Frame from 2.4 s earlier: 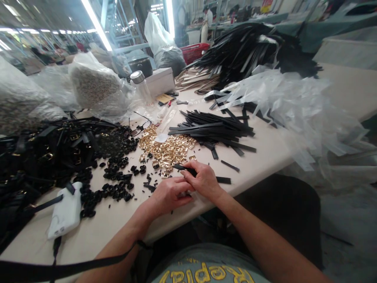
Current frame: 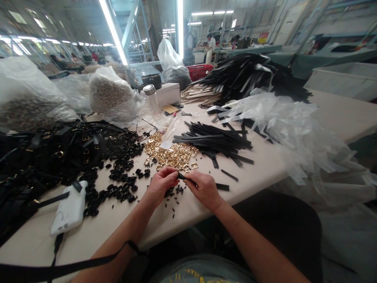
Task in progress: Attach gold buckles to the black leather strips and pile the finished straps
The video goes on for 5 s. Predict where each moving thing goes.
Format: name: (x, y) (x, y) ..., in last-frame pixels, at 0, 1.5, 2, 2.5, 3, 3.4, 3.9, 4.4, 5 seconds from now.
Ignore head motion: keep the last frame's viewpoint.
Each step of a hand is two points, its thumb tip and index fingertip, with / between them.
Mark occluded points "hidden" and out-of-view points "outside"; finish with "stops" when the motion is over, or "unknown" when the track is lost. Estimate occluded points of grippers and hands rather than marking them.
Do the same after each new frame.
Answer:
left hand: (179, 173)/(177, 172) (182, 176)/(180, 172) (182, 174)/(183, 173) (182, 175)/(185, 173) (183, 177)/(185, 173) (182, 175)/(186, 173) (184, 180)/(185, 174) stops

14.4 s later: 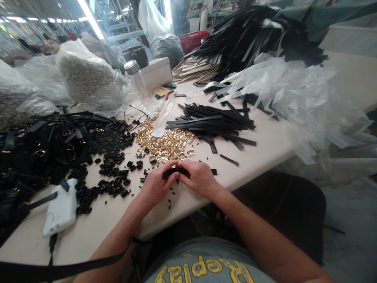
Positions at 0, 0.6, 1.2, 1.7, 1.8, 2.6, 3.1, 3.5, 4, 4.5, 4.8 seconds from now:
left hand: (176, 173)/(181, 164) (176, 173)/(180, 164) (177, 173)/(180, 164) (176, 173)/(181, 163) (176, 173)/(181, 163) (167, 162)/(166, 157) (166, 162)/(170, 155) (170, 165)/(173, 154) (170, 166)/(171, 154) (142, 153)/(142, 153) (142, 150)/(142, 150)
right hand: (177, 175)/(177, 170) (177, 175)/(176, 170) (177, 174)/(176, 170) (177, 174)/(176, 170) (177, 174)/(177, 170) (176, 174)/(177, 159) (174, 174)/(175, 165) (173, 173)/(172, 166) (173, 171)/(174, 171) stops

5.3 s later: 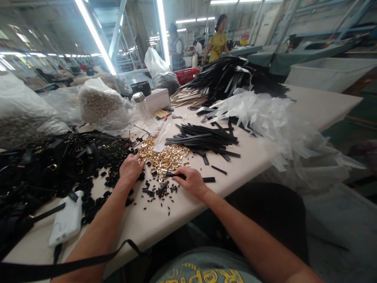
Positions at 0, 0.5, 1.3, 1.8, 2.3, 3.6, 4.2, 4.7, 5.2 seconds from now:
gold buckle: hidden (143, 160) (171, 168) (171, 169) (169, 169) (170, 169) (170, 169) (174, 171) (174, 170)
left hand: (144, 160)/(143, 160) (142, 158)/(141, 160) (174, 168)/(173, 170) (171, 167)/(169, 168) (171, 167)/(167, 167) (170, 167)/(169, 168) (170, 167)/(169, 170) (175, 173)/(175, 167) (173, 171)/(173, 167)

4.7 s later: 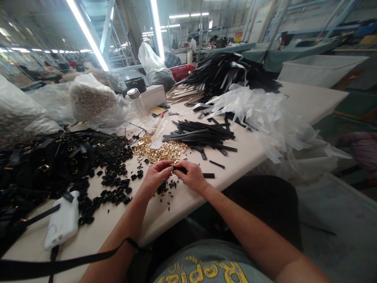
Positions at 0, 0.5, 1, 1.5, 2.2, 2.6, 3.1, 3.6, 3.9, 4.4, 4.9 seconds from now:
left hand: (174, 168)/(174, 163) (172, 167)/(171, 163) (175, 169)/(174, 165) (171, 176)/(178, 167) (172, 169)/(172, 166) (171, 167)/(171, 168) (171, 166)/(171, 170) stops

